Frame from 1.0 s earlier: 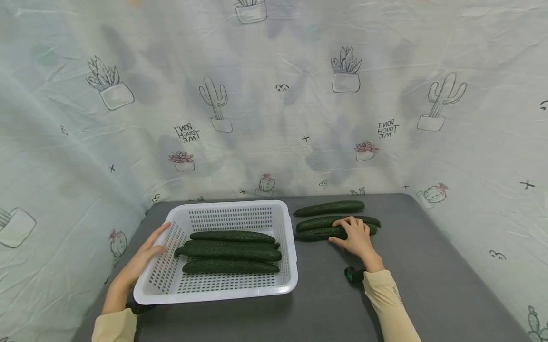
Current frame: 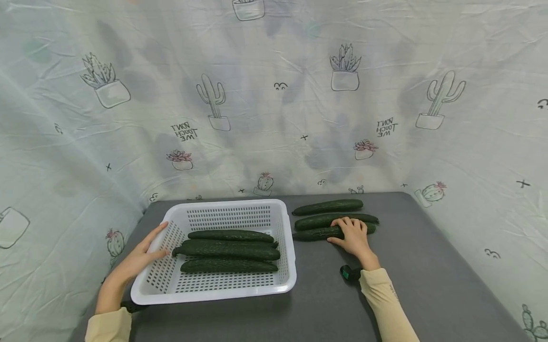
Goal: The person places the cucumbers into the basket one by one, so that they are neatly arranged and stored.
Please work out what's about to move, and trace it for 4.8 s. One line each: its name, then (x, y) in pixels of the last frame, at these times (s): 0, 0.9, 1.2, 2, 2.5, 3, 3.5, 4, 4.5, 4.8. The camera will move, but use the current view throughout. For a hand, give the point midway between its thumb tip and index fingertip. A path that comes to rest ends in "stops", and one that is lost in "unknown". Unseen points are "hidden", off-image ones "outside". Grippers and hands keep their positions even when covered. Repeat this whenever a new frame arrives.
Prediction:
dark green cucumber: (334, 233) (335, 235) (336, 236) (345, 226) (351, 220) (346, 217) (323, 221) (295, 231) (268, 246) (250, 255)
right hand: (327, 234) (326, 238) (325, 239) (332, 228) (337, 220) (330, 216) (307, 220) (279, 232) (251, 250) (235, 258)

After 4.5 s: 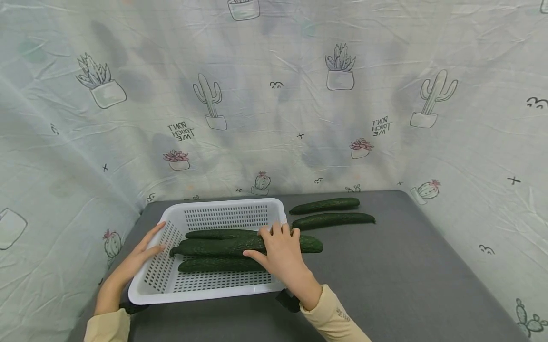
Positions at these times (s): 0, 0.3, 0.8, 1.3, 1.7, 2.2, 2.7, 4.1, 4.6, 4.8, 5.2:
dark green cucumber: (265, 244) (247, 254) (228, 261) (222, 266) (223, 269) (222, 275) (221, 283) stops
right hand: (248, 248) (232, 257) (212, 263) (208, 268) (209, 271) (211, 275) (214, 274) (248, 252) (273, 232) (282, 228) (300, 224)

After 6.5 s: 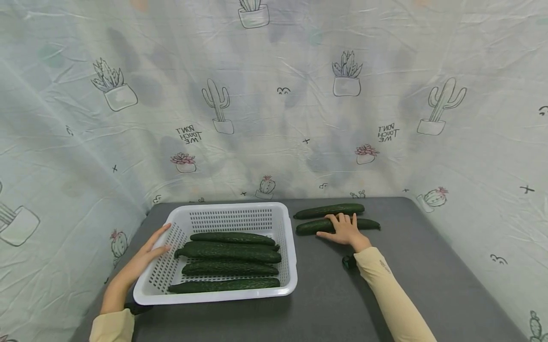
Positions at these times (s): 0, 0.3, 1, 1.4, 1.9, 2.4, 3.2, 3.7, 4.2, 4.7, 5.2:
dark green cucumber: (337, 224) (337, 224) (338, 224) (338, 218) (340, 209) (338, 208) (318, 220) (291, 232) (258, 246) (235, 257) (229, 260)
right hand: (319, 226) (319, 226) (318, 226) (316, 221) (317, 211) (312, 207) (290, 220) (262, 235) (229, 249) (209, 259) (202, 262)

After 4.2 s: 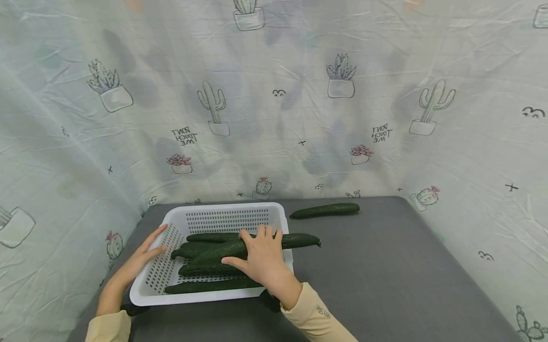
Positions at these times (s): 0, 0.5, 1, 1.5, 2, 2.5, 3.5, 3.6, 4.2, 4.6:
dark green cucumber: (254, 246) (232, 257) (226, 260) (222, 262) (222, 267) stops
right hand: (226, 249) (206, 259) (199, 263) (198, 263) (198, 269) (202, 270) (214, 260) (216, 261) (244, 246) (270, 227)

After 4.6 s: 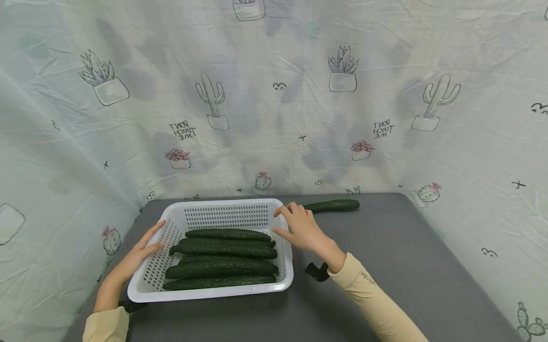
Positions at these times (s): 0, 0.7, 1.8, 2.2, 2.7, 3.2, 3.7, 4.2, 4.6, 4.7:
dark green cucumber: (325, 206) (325, 206) (325, 206) (325, 206) (325, 207) (325, 209) (329, 208) (331, 205) (332, 196) (332, 194)
right hand: (269, 225) (298, 211) (310, 201) (310, 203) (314, 206) (311, 210) (314, 209) (316, 203) (316, 193) (316, 190)

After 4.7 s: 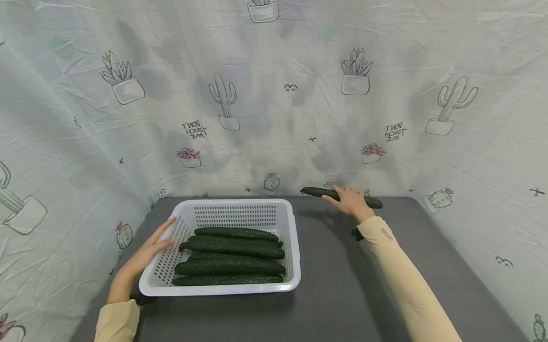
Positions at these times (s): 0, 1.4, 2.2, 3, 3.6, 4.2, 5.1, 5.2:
dark green cucumber: (342, 196) (315, 191) (287, 194) (254, 209) (244, 218) (240, 227) (241, 233) (241, 233)
right hand: (325, 192) (293, 188) (266, 194) (233, 210) (224, 217) (220, 226) (223, 232) (223, 232)

